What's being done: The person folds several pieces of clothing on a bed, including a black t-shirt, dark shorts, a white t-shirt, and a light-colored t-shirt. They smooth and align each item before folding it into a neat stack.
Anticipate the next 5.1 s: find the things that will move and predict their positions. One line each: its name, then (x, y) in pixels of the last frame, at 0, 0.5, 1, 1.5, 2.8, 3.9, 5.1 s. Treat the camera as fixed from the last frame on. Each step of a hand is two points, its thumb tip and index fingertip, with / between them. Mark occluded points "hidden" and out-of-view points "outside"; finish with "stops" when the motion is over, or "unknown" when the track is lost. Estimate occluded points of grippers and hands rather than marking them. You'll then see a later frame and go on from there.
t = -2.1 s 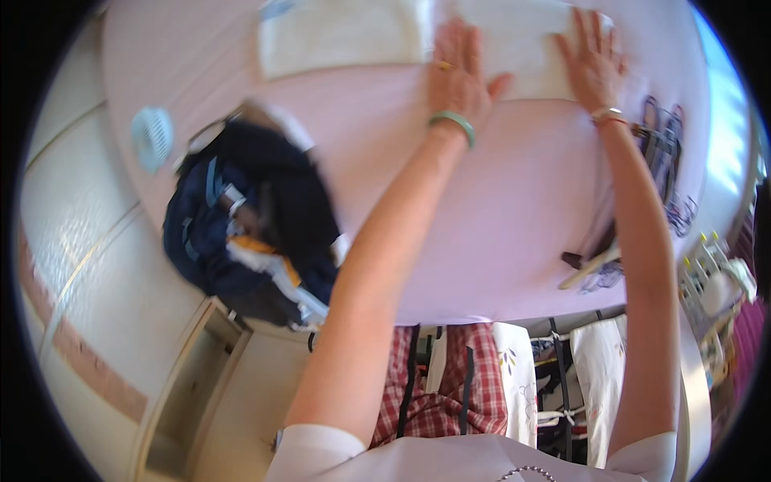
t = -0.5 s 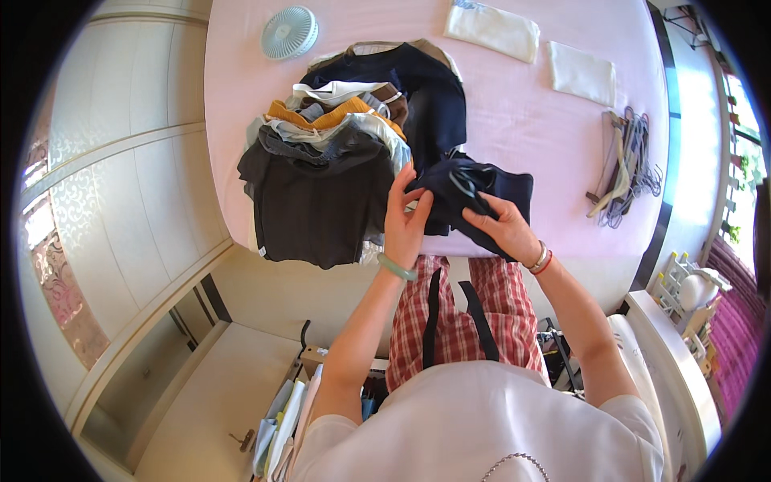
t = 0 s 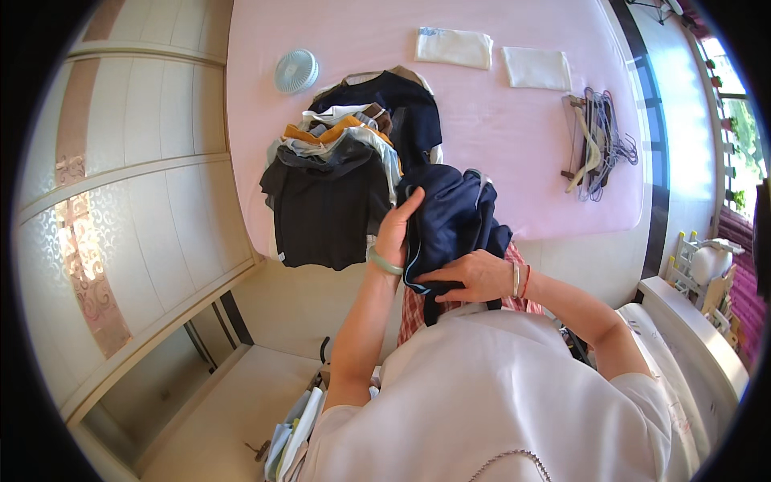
navy t-shirt with light blue trim and 06 print: (452, 229) (444, 201) (441, 203) (490, 202) (521, 188) (507, 159) (439, 165)
left hand: (422, 189)/(440, 187) (457, 245)/(453, 231) (457, 222)/(439, 190) (455, 223)/(481, 220) (499, 243)/(507, 211) (430, 190)/(424, 163) (418, 185)/(452, 125)
right hand: (441, 301)/(424, 282) (485, 223)/(466, 210) (500, 193)/(483, 200) (547, 243)/(537, 165) (610, 206)/(566, 217) (641, 160)/(617, 156) (531, 234)/(531, 236)

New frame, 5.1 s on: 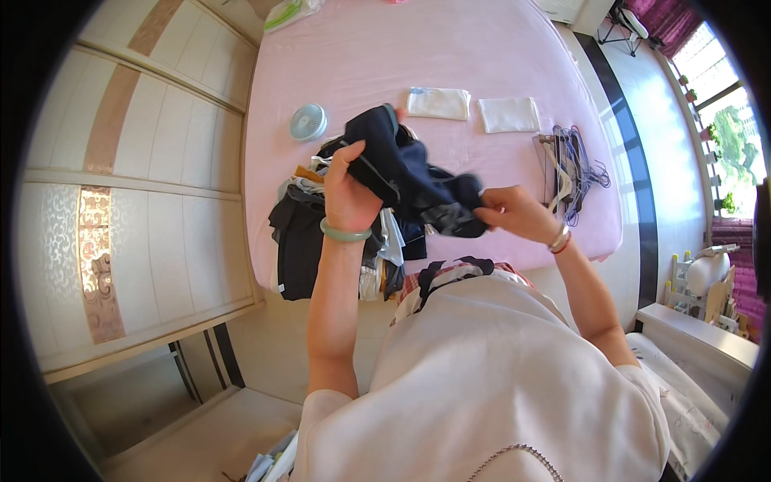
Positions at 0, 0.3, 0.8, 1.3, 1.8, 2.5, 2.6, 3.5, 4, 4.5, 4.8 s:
navy t-shirt with light blue trim and 06 print: (412, 175) (424, 183) (463, 182) (473, 166) (467, 184) (426, 164) (421, 167) (400, 167) (434, 182) (408, 173) (409, 158)
left hand: (368, 139)/(388, 113) (456, 176)/(460, 152) (402, 169)/(405, 159) (387, 161)/(390, 148) (399, 224)/(380, 222) (384, 126)/(399, 125) (367, 121)/(378, 116) (372, 142)/(359, 131) (406, 145)/(396, 136) (347, 135)/(335, 124) (344, 139)/(333, 129)
right hand: (480, 212)/(484, 217) (455, 158)/(444, 166) (489, 137)/(477, 140) (564, 117)/(553, 111) (550, 118)/(541, 113) (454, 211)/(469, 195) (462, 209)/(471, 189) (428, 147)/(433, 158) (443, 171)/(453, 161) (500, 141)/(497, 122) (513, 121)/(505, 100)

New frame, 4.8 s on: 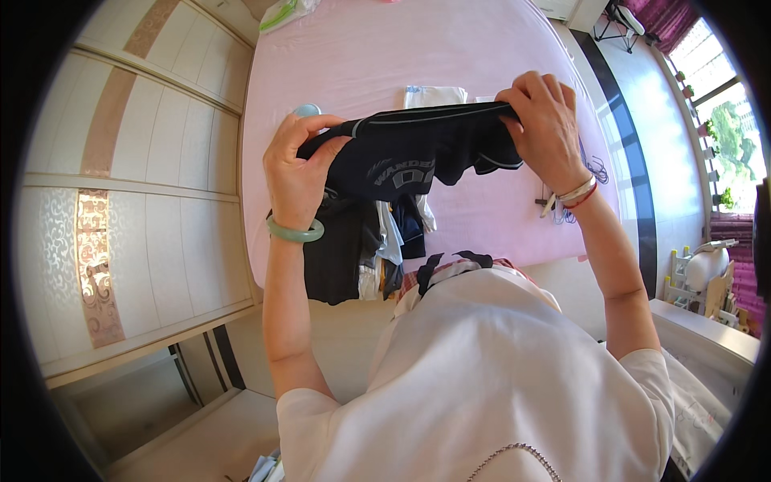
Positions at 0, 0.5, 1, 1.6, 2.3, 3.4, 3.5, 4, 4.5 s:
navy t-shirt with light blue trim and 06 print: (410, 154) (420, 153) (420, 165) (399, 169) (433, 161) (438, 222) (439, 220) (440, 152) (426, 167)
left hand: (344, 135)/(334, 125) (342, 141)/(330, 129) (345, 147)/(329, 139) (350, 172)/(344, 159) (354, 173)/(347, 153) (410, 168)/(413, 131) (405, 160)/(409, 128) (445, 157)/(423, 133) (404, 150)/(396, 132)
right hand: (512, 117)/(504, 96) (539, 86)/(526, 73) (516, 98)/(510, 85) (507, 88)/(511, 79) (546, 72)/(533, 61) (441, 162)/(442, 148) (439, 161)/(439, 143) (458, 134)/(456, 114) (473, 164)/(460, 110)

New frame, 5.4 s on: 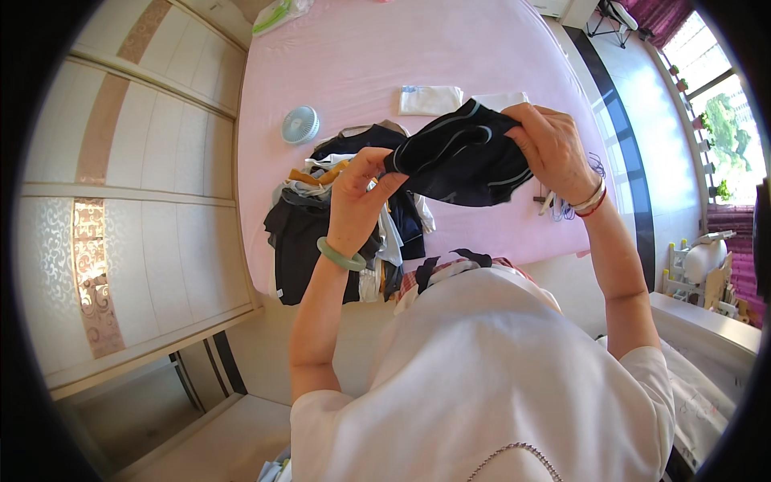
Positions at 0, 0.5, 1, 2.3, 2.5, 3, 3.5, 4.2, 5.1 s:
navy t-shirt with light blue trim and 06 print: (461, 157) (462, 154) (464, 165) (397, 148) (356, 164) (395, 183) (403, 183) (484, 176) (440, 171)
left hand: (404, 176)/(400, 158) (396, 150)/(384, 138) (470, 164)/(440, 126) (298, 120)/(284, 119) (359, 163)/(339, 151) (380, 195)/(375, 172) (386, 195)/(389, 175) (404, 216)/(401, 196) (305, 174)/(310, 170)
right hand: (499, 131)/(507, 120) (519, 98)/(514, 101) (453, 118)/(448, 102) (456, 155)/(429, 118) (318, 276)/(266, 233) (474, 143)/(451, 146) (489, 161)/(460, 165) (553, 119)/(541, 115) (580, 118)/(575, 115)

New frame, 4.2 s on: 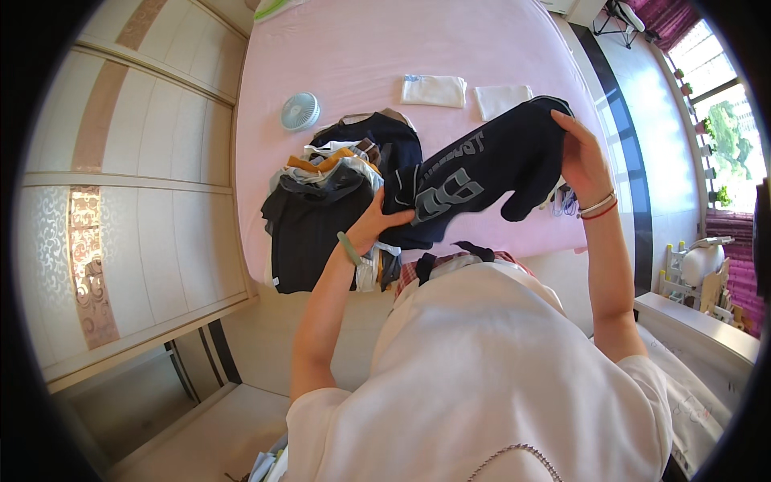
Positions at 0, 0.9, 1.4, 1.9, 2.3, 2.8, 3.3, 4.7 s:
navy t-shirt with light blue trim and 06 print: (488, 166) (442, 160) (442, 164) (440, 177) (431, 196) (432, 142) (437, 152) (441, 187)
left hand: (405, 206)/(401, 185) (304, 160)/(309, 156) (288, 162)/(294, 155) (317, 205)/(318, 184) (298, 198)/(297, 191) (275, 170)/(278, 165) (279, 156)/(281, 154) (442, 80)/(435, 44)
right hand: (561, 111)/(549, 107) (587, 113)/(581, 109) (572, 111)/(574, 97) (552, 155)/(543, 138) (549, 173)/(544, 156) (578, 112)/(566, 110) (605, 95)/(602, 93) (457, 121)/(477, 96)

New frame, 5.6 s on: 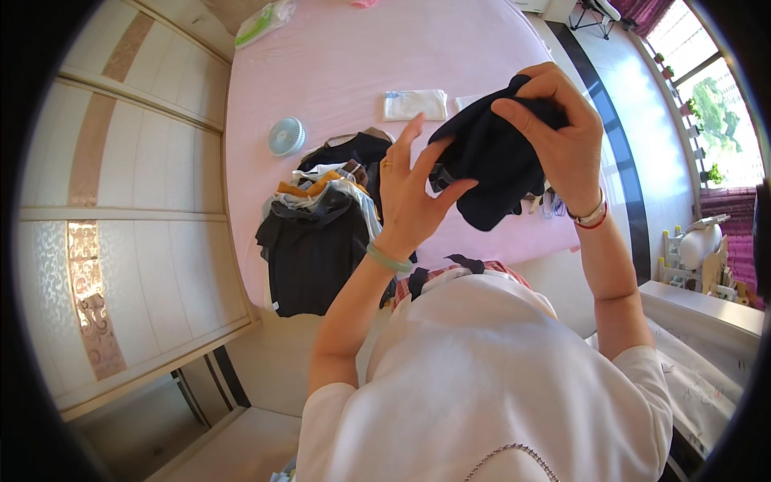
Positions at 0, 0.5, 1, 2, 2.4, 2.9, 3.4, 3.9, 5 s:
navy t-shirt with light blue trim and 06 print: (494, 157) (465, 175) (462, 167) (459, 197) (456, 195) (456, 187) (459, 194) (458, 178) (458, 160)
left hand: (464, 180)/(448, 153) (400, 181)/(382, 174) (397, 168)/(388, 162) (433, 237)/(439, 232) (445, 192)/(451, 176) (439, 199)/(448, 183) (436, 211)/(443, 203) (435, 184)/(434, 189) (452, 175)/(451, 162)
right hand: (499, 110)/(518, 100) (521, 133)/(531, 131) (503, 143)/(503, 133) (499, 224)/(495, 216) (466, 176)/(462, 163) (492, 173)/(474, 164) (500, 209)/(483, 200) (486, 175)/(496, 180) (462, 175)/(460, 159)

